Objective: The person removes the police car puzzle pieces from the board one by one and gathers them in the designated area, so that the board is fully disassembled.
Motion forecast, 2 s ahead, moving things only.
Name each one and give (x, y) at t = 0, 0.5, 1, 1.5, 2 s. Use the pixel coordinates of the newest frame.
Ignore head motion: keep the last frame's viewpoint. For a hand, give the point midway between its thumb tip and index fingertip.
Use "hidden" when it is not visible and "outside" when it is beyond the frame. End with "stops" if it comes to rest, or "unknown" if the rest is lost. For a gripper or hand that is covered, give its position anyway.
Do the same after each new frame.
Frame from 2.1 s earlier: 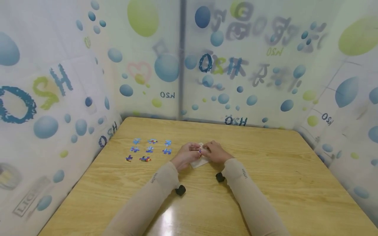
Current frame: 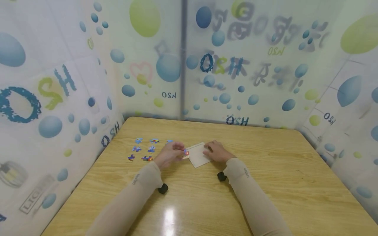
blue and red puzzle piece: (186, 153) (176, 156) (168, 157) stops
left hand: (182, 149) (172, 152) (163, 153) stops

